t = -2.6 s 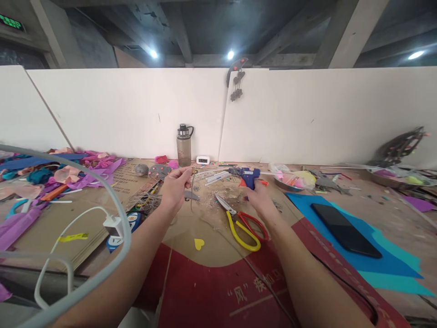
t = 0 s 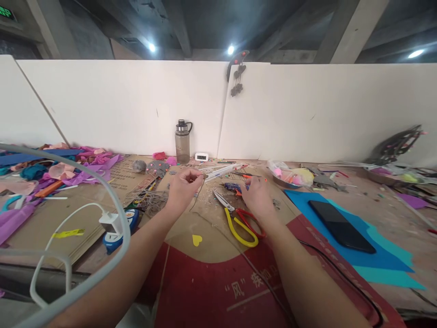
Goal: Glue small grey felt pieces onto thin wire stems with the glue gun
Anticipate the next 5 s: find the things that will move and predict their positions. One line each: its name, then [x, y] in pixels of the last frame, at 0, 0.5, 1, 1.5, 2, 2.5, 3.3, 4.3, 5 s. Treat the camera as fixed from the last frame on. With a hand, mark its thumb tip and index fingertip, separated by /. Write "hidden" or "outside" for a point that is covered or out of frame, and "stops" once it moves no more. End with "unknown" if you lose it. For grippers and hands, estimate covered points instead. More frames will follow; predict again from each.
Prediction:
blue hot glue gun: [239, 189] [249, 197] [249, 197] [249, 197] [249, 197] [249, 197] [249, 197] [240, 189] [242, 183]
small yellow felt piece with grey twine: [204, 177] [210, 181] [213, 181] [211, 182] [210, 181] [213, 182] [209, 180] [204, 176] [203, 173]
left hand: [202, 176]/[202, 178] [210, 180]/[207, 180] [215, 180]/[212, 181] [211, 179]/[209, 181] [210, 180]/[209, 183] [213, 181]/[211, 184] [209, 178]/[208, 183] [204, 173]/[202, 176] [202, 171]/[200, 175]
right hand: [237, 185]/[243, 186] [214, 184]/[217, 182] [220, 180]/[220, 185] [216, 182]/[216, 190] [214, 182]/[214, 189] [216, 182]/[217, 182] [215, 185]/[216, 185] [223, 188]/[225, 190] [240, 186]/[242, 189]

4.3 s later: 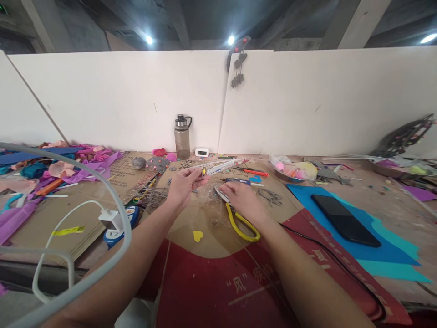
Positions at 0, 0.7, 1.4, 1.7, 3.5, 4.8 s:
blue hot glue gun: [241, 184] [243, 178] [226, 173] [225, 174] [240, 169] [252, 192]
small yellow felt piece with grey twine: [204, 171] [203, 168] [197, 166] [198, 165] [196, 166] [210, 172]
left hand: [204, 168]/[202, 172] [202, 167]/[200, 171] [195, 164]/[194, 167] [196, 164]/[195, 168] [196, 164]/[195, 167] [209, 171]/[208, 173]
right hand: [223, 184]/[226, 186] [241, 181]/[243, 185] [223, 183]/[219, 182] [221, 185]/[220, 183] [232, 179]/[233, 178] [216, 175]/[214, 178]

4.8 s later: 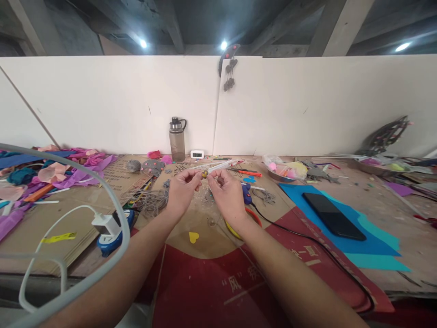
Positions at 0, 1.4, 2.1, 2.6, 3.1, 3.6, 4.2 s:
blue hot glue gun: [246, 191] [246, 191] [246, 191] [246, 191] [246, 177] [222, 166] [216, 172]
small yellow felt piece with grey twine: [205, 174] [207, 179] [163, 165] [182, 168] [197, 171] [190, 167] [190, 167]
left hand: [203, 173]/[203, 175] [209, 177]/[206, 181] [161, 163]/[159, 163] [182, 163]/[182, 166] [199, 170]/[192, 178] [191, 167]/[189, 174] [191, 165]/[189, 173]
right hand: [210, 176]/[209, 179] [211, 179]/[209, 183] [247, 162]/[242, 167] [237, 178]/[238, 187] [239, 184]/[244, 185] [223, 180]/[220, 177] [219, 184]/[217, 180]

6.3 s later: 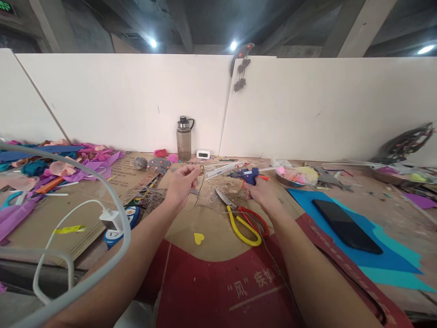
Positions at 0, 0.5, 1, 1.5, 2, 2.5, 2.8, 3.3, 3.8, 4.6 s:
blue hot glue gun: [248, 176] [259, 195] stops
small yellow felt piece with grey twine: [201, 169] [210, 175] [215, 178] [215, 182] [215, 184] [217, 189] [214, 189] [214, 182] [215, 181] [218, 185]
left hand: [203, 168]/[198, 173] [210, 175]/[208, 178] [215, 178]/[211, 183] [219, 184]/[214, 186] [217, 185]/[214, 188] [217, 188]/[217, 191] [213, 191]/[212, 194] [211, 180]/[211, 182] [216, 179]/[213, 182] [218, 181]/[219, 184]
right hand: [242, 181]/[248, 185] [214, 184]/[221, 174] [224, 177]/[222, 180] [223, 177]/[220, 180] [220, 179]/[219, 182] [222, 184]/[222, 187] [219, 187]/[217, 190] [218, 184]/[219, 188] [217, 181]/[221, 186] [221, 184]/[222, 186]

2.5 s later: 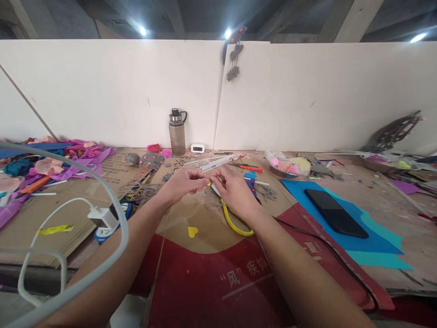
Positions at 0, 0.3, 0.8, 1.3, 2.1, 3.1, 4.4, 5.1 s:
small yellow felt piece with grey twine: [209, 183] [206, 182] [206, 176] [207, 174] stops
left hand: [209, 182]/[209, 185] [206, 185]/[204, 188] [203, 174]/[203, 176] [208, 173]/[205, 176] [210, 175]/[211, 177] [210, 181]/[209, 179] [207, 176]/[206, 176] [211, 175]/[208, 175]

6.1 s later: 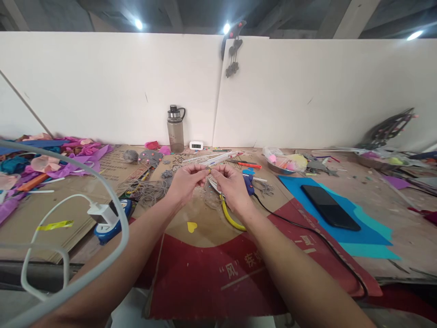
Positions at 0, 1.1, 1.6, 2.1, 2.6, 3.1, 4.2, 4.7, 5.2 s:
blue hot glue gun: [249, 183] [242, 177] [235, 158] [219, 161] [217, 163] [216, 163] hidden [247, 185] [247, 185]
small yellow felt piece with grey twine: [209, 171] [195, 165] [191, 163] [190, 162] [191, 163] [190, 163] [196, 163] [204, 167] [207, 170]
left hand: [211, 172]/[207, 172] [198, 162]/[193, 164] [193, 160]/[190, 164] [191, 160]/[187, 164] [192, 161]/[189, 163] [191, 160]/[188, 162] [196, 164]/[195, 166] [204, 169]/[203, 171] [207, 172]/[205, 171]
right hand: [213, 170]/[214, 173] [241, 179]/[246, 183] [234, 173]/[233, 166] [221, 176]/[219, 159] [220, 177]/[218, 166] [221, 177]/[218, 166] [219, 170]/[225, 164] [212, 167]/[209, 168] [212, 166]/[212, 174]

